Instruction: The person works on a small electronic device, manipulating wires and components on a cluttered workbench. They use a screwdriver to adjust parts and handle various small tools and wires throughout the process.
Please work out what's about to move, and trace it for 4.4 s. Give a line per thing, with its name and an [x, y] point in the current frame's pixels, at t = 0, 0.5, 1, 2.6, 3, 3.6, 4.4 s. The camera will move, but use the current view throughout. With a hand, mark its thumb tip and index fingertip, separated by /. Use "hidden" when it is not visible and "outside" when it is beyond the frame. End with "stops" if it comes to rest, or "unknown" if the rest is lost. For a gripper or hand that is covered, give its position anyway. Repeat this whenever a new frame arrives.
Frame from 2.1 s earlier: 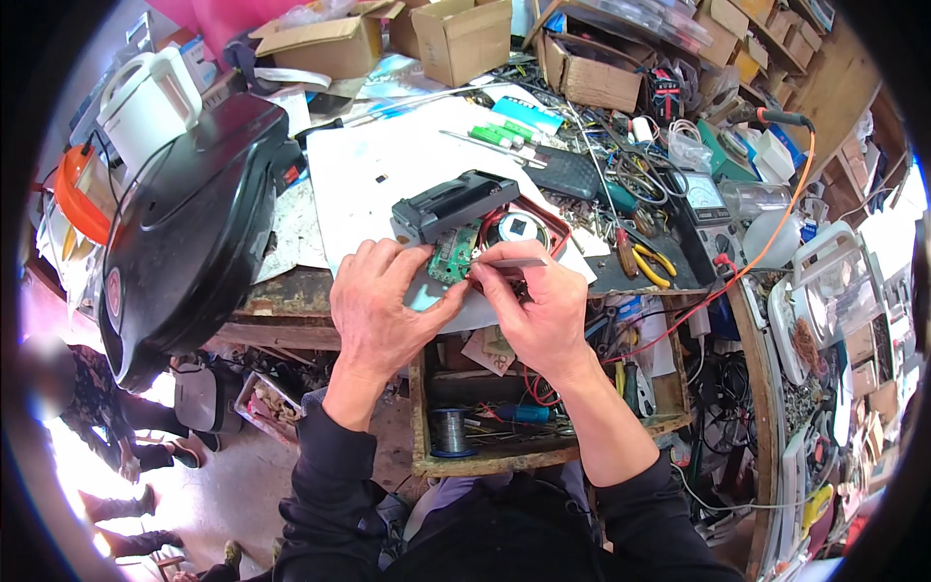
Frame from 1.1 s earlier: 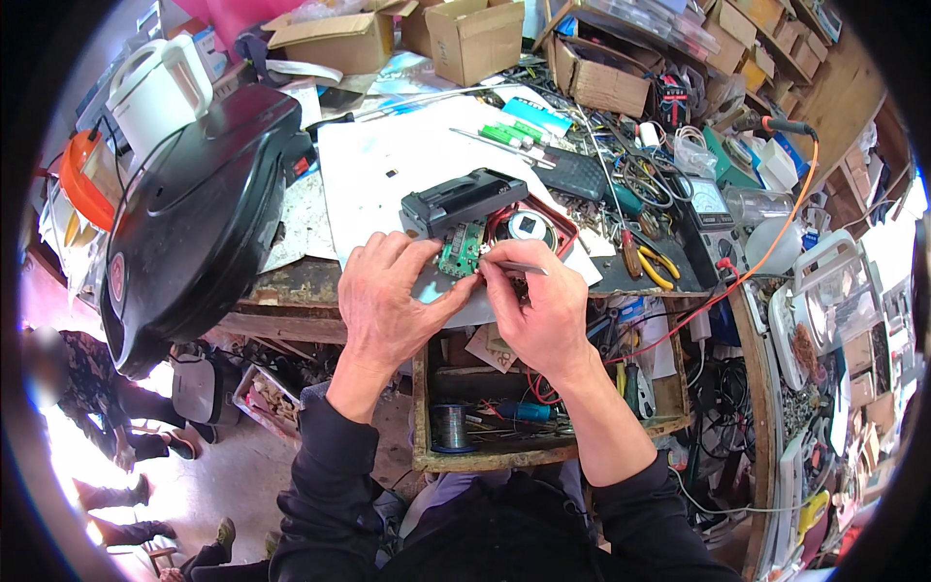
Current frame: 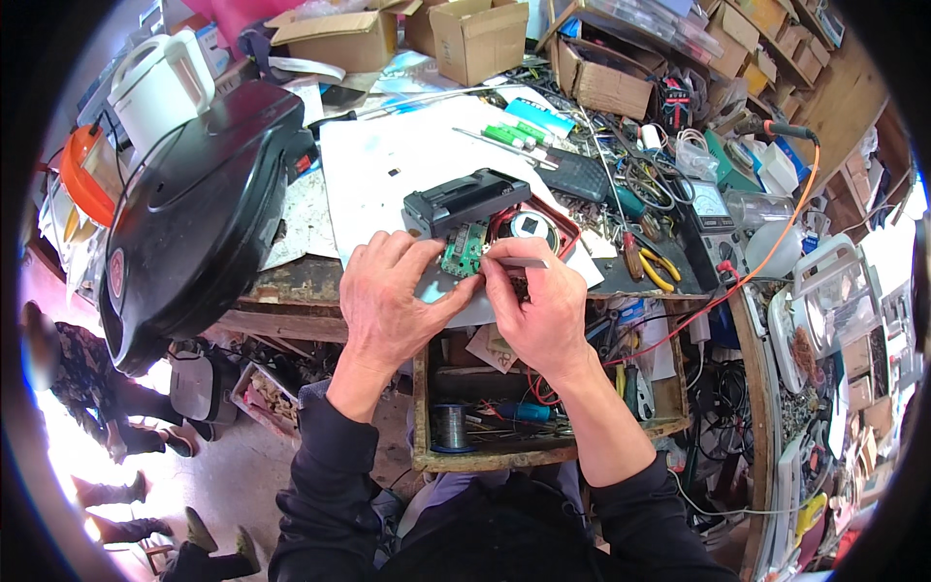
metal tweezers: [515, 262] [515, 262] [516, 259] [507, 253] [508, 251] [518, 250] [560, 250]
right hand: [486, 267]/[496, 255] [485, 266]/[497, 253] [485, 266]/[496, 253] [488, 264]/[495, 249] [488, 262]/[494, 249] [494, 259]/[503, 247] [544, 259]/[551, 248]

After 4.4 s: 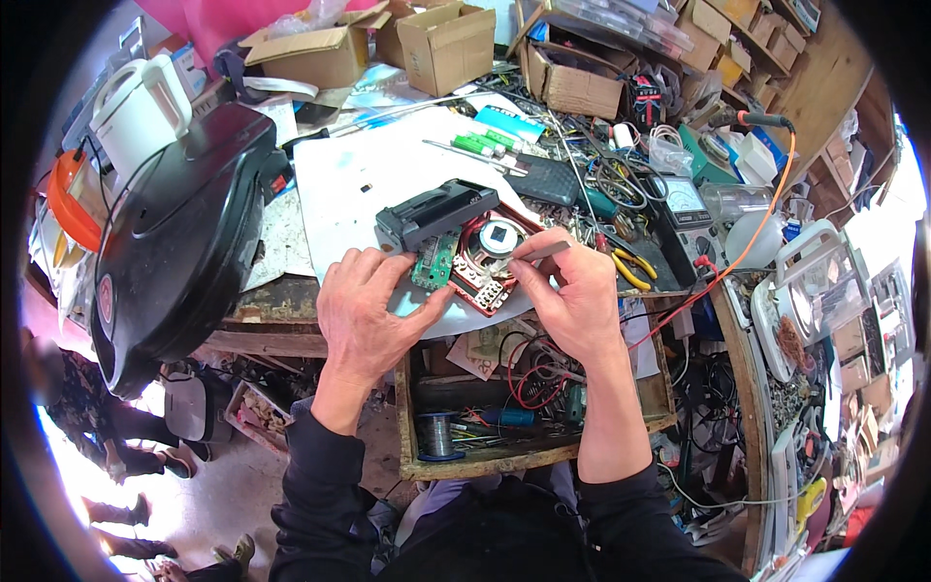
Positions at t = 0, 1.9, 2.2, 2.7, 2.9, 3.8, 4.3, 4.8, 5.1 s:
metal tweezers: [532, 256] [499, 254] [495, 256] [512, 249] [497, 260] [502, 250] [514, 249] [505, 238] [502, 245]
right hand: [517, 266]/[523, 255] [463, 271]/[470, 258] [461, 270]/[470, 258] [470, 262]/[479, 252] [464, 271]/[473, 259] [466, 266]/[470, 258] [473, 258]/[480, 255] stops

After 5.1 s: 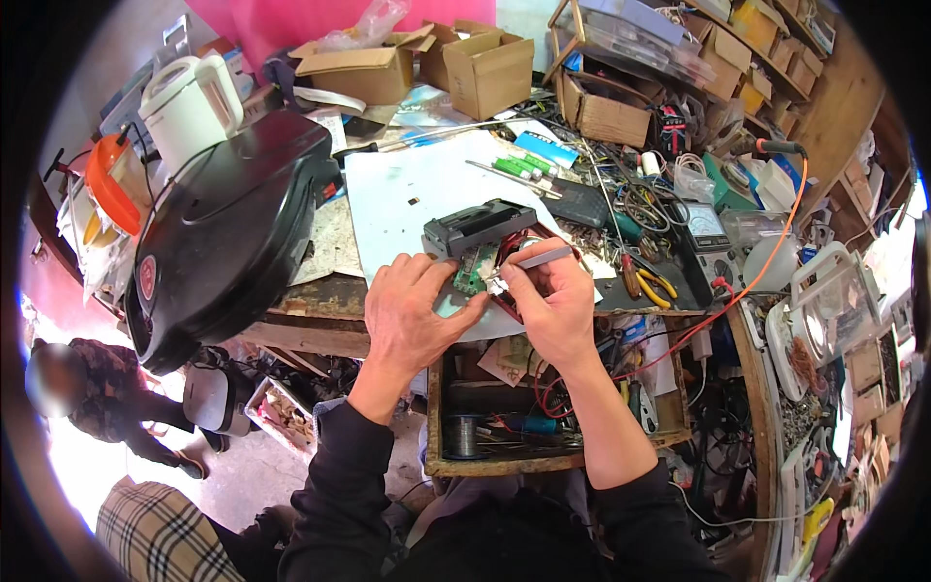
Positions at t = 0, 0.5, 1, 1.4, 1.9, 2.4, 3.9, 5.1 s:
metal tweezers: [534, 262] [564, 257] [618, 241] [605, 235] [590, 266] stops
orange rubber air blower bulb: hidden hidden [576, 332] [576, 332] [576, 332] hidden [513, 250] [532, 288]
right hand: [505, 270]/[513, 267] [530, 263]/[540, 257] [602, 249]/[605, 247] [599, 240]/[607, 244] [597, 257]/[612, 257] [582, 342]/[560, 322] [520, 215]/[504, 250] [524, 283]/[508, 290]

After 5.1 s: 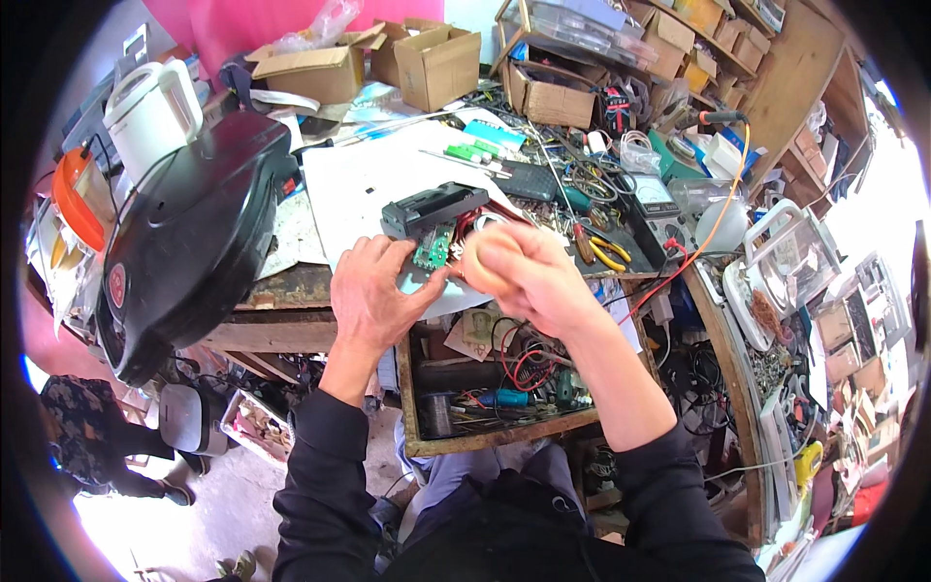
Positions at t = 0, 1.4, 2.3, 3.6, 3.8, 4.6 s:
metal tweezers: [544, 242] [544, 242] [565, 184] [548, 221] stops
orange rubber air blower bulb: [490, 259] [577, 336] [577, 336] hidden hidden hidden
left hand: [437, 273]/[412, 249] [354, 246]/[366, 227] [350, 242]/[356, 220] [359, 245]/[372, 234] [361, 246]/[373, 234] unknown
right hand: [483, 253]/[468, 264] [568, 249]/[568, 245] [558, 203]/[559, 193] [527, 221]/[525, 219] stops

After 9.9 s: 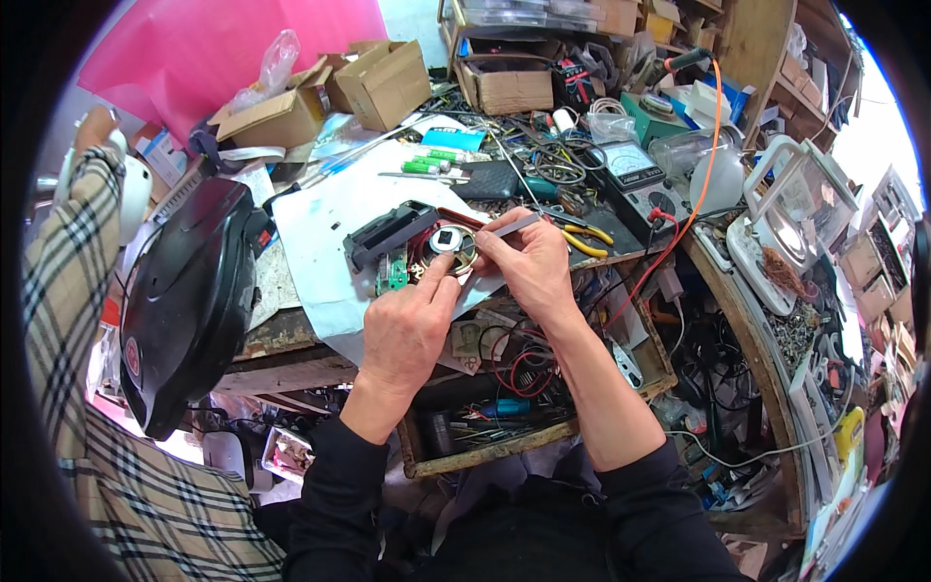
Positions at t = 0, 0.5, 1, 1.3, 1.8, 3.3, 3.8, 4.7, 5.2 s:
metal tweezers: [506, 228] [504, 229] [505, 228] [505, 227] [502, 228] [500, 229] [500, 230] [483, 256] [478, 250]
right hand: [479, 233]/[482, 236] [476, 233]/[479, 236] [476, 231]/[479, 233] [474, 231]/[478, 233] [473, 234]/[476, 233] [471, 235]/[473, 234] [471, 233]/[473, 233] [479, 261]/[476, 242] [497, 223]/[480, 197]

